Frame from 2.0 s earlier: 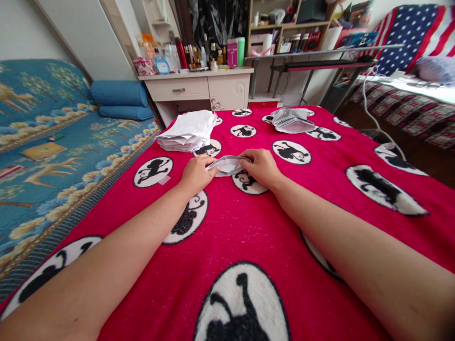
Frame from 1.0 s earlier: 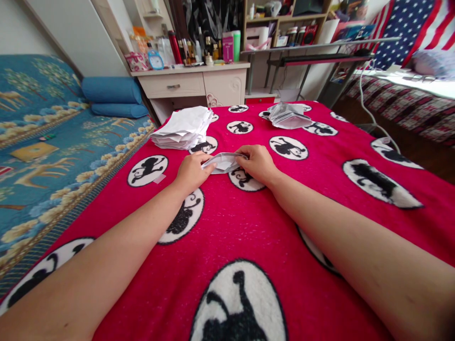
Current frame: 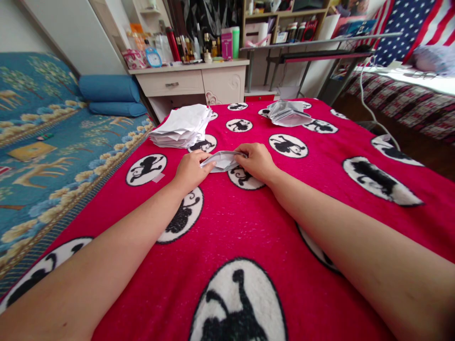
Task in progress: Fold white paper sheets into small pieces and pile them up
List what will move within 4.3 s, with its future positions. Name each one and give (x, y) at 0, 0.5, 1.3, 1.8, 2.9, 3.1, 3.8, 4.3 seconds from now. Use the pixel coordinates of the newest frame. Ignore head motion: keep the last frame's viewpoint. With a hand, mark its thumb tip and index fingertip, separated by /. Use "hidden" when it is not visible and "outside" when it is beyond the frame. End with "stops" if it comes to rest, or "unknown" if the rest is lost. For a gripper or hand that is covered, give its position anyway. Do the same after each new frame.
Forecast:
left hand: (215, 162)/(216, 159) (215, 162)/(215, 158) (217, 162)/(215, 161) (216, 163)/(215, 160) (224, 163)/(221, 145) (226, 169)/(226, 146) (217, 158)/(216, 156) (222, 164)/(219, 154)
right hand: (238, 156)/(234, 157) (238, 157)/(234, 157) (234, 156)/(234, 155) (237, 157)/(234, 157) (238, 154)/(239, 161) (239, 153)/(240, 160) (226, 154)/(234, 157) (230, 161)/(236, 161)

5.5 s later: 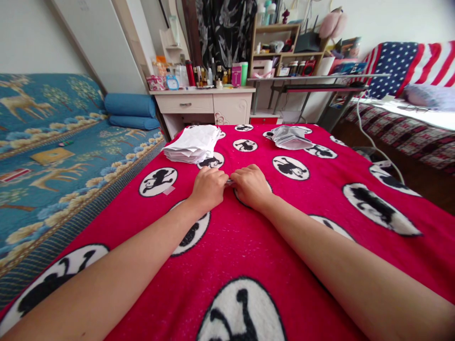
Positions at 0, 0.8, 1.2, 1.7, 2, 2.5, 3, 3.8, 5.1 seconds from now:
left hand: (222, 183)/(224, 185) (220, 181)/(224, 182) (220, 178)/(217, 179) (217, 173)/(218, 173) (226, 176)/(226, 175) (226, 179)/(226, 182) (220, 178)/(220, 179) (225, 181)/(224, 181) (220, 175)/(215, 178)
right hand: (236, 184)/(234, 185) (235, 182)/(238, 183) (239, 180)/(245, 180) (245, 175)/(245, 177) (235, 177)/(237, 176) (231, 180)/(236, 182) (240, 179)/(238, 179) (236, 180)/(238, 182) (246, 176)/(246, 181)

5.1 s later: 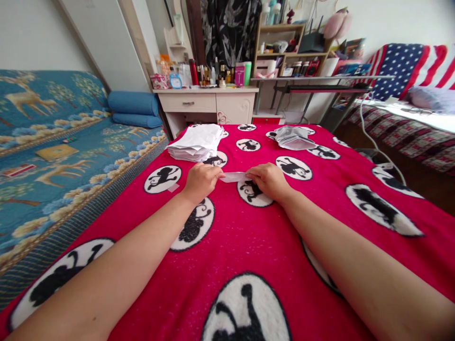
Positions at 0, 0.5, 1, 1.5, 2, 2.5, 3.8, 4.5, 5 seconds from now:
folded white paper: (235, 176) (234, 169) (235, 172) (235, 169) (236, 171) (247, 163) (296, 144) (298, 146) (301, 146)
left hand: (224, 173)/(219, 177) (220, 167)/(221, 166) (221, 172)/(222, 167) (217, 171)/(217, 171) (217, 170)/(218, 171) (220, 171)/(221, 171) (223, 173)/(224, 175) (223, 173)/(224, 176) (206, 157)/(204, 145)
right hand: (249, 175)/(249, 180) (252, 171)/(247, 170) (249, 172)/(245, 171) (249, 173)/(242, 174) (246, 174)/(244, 168) (268, 164)/(263, 164) (305, 148)/(306, 148) (302, 152)/(306, 150) (274, 166)/(272, 168)

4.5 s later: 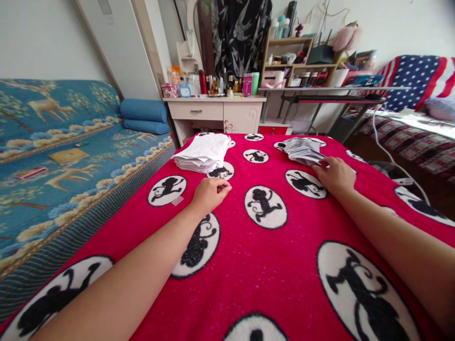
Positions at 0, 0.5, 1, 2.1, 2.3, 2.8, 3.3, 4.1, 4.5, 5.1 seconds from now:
white paper sheet: hidden (203, 146) (202, 147) (204, 148) (233, 138) (244, 179) (248, 186) (259, 181) (262, 194) (258, 192)
left hand: (230, 187)/(231, 189) (213, 169)/(211, 156) (215, 161)/(211, 155) (211, 157)/(211, 155) (223, 140)/(223, 139) (227, 171)/(222, 169) (231, 170)/(230, 173) (227, 176)/(228, 165) (248, 191)/(251, 185) (247, 198)/(251, 189)
right hand: (313, 166)/(318, 163) (284, 181)/(281, 182) (284, 180)/(281, 182) (285, 180)/(281, 182) (280, 175)/(279, 178) (277, 175)/(274, 173) (278, 181)/(278, 172) (269, 184)/(266, 175) (270, 180)/(274, 168) (272, 189)/(270, 177)

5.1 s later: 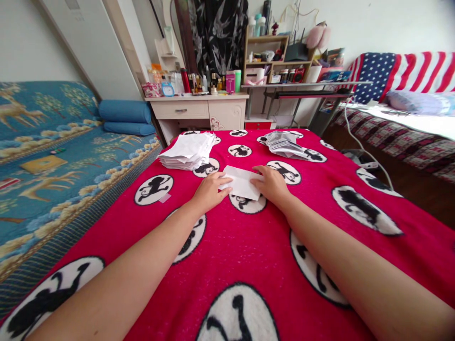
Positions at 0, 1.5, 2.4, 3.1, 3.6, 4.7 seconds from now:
white paper sheet: (241, 183) (235, 174) (235, 192) (234, 195) stops
left hand: (231, 189)/(235, 182) (218, 176)/(226, 171) (232, 192)/(236, 178) (230, 193)/(225, 175) (219, 177)/(223, 174) (223, 193)/(225, 191)
right hand: (254, 179)/(252, 169) (256, 178)/(248, 179) (246, 178)/(245, 171) (249, 185)/(241, 182) (237, 196)/(238, 188) (233, 199)/(227, 197)

